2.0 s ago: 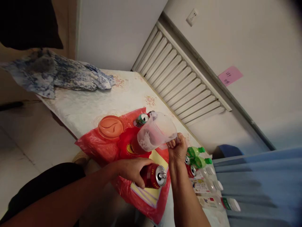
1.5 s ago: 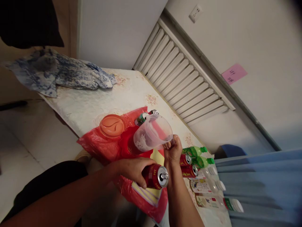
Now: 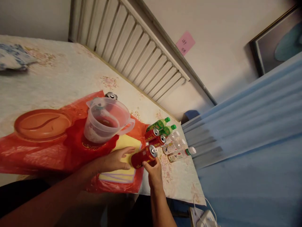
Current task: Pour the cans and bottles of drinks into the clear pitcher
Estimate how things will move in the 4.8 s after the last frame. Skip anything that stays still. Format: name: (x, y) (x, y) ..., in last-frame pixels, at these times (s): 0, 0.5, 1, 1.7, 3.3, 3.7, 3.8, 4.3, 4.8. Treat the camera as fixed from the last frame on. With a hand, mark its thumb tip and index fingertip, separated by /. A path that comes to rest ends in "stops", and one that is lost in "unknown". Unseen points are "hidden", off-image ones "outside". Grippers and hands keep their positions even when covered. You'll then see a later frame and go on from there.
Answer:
red can with silver top: (144, 156) (165, 153) (164, 151) (165, 148) hidden (164, 145) stops
left hand: (130, 167)/(137, 150) (130, 170)/(137, 157) (130, 170)/(136, 157) (129, 164)/(131, 160) (122, 161)/(123, 159) (122, 162)/(123, 161) stops
right hand: (143, 162)/(147, 154) (163, 153)/(167, 153) (158, 154)/(162, 153) (159, 150)/(163, 149) unknown

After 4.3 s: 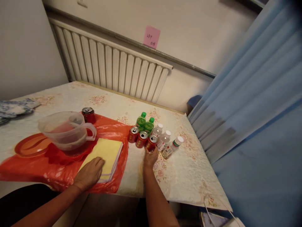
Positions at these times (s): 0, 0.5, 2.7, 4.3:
left hand: (101, 166)/(104, 166) (100, 167)/(104, 166) (100, 167)/(103, 166) (93, 178)/(101, 172)
right hand: (148, 148)/(154, 145) (148, 152)/(150, 149) (147, 147)/(153, 145) (90, 119)/(90, 108)

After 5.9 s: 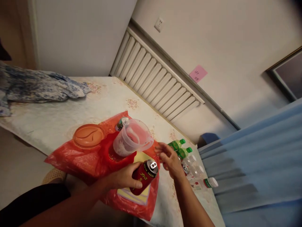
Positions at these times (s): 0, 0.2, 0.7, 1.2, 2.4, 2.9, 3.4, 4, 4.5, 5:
clear plastic pitcher: (130, 139) (130, 139) (134, 131) (165, 140) (161, 155) (160, 154) stops
red can with black rim: (144, 177) (141, 180) (139, 181) (136, 159) (132, 146) stops
left hand: (141, 188)/(149, 168) (135, 193)/(145, 172) (129, 197)/(141, 175) (130, 172)/(139, 153) (130, 156)/(131, 142) stops
right hand: (159, 154)/(157, 145) (151, 141)/(147, 145) (153, 128)/(155, 138) (188, 130)/(193, 142) (175, 142)/(183, 150) (172, 140)/(180, 147) (170, 139)/(178, 146) stops

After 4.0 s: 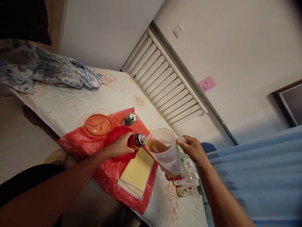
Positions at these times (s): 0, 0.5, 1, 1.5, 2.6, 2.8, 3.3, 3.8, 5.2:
clear plastic pitcher: (165, 151) (165, 151) (165, 151) (166, 151) (163, 152) (162, 152) (155, 133) (135, 132) (138, 131)
red can with black rim: (137, 141) (137, 140) (137, 141) (137, 141) (137, 142) (137, 142) (139, 164) (139, 169) (174, 192)
left hand: (134, 149)/(137, 137) (133, 149)/(137, 137) (133, 149)/(137, 137) (134, 149)/(137, 137) (134, 150)/(137, 138) (133, 151)/(138, 138) (128, 176)/(143, 158) (127, 181)/(142, 163) (143, 175)/(143, 171)

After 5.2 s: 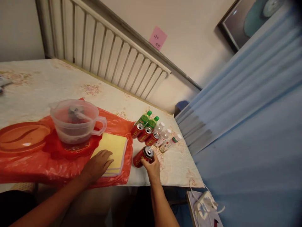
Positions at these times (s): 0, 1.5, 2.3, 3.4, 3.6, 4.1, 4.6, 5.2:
red can with black rim: (143, 156) hidden (159, 146) stops
left hand: (112, 159)/(113, 156) (112, 159)/(109, 160) stops

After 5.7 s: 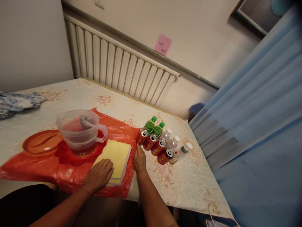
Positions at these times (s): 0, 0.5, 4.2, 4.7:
left hand: (112, 167)/(112, 169) (111, 167)/(112, 169) (51, 120)/(50, 114) unknown
right hand: (137, 150)/(136, 143) (139, 150)/(137, 146) (142, 172)/(138, 170) (142, 171)/(139, 170)

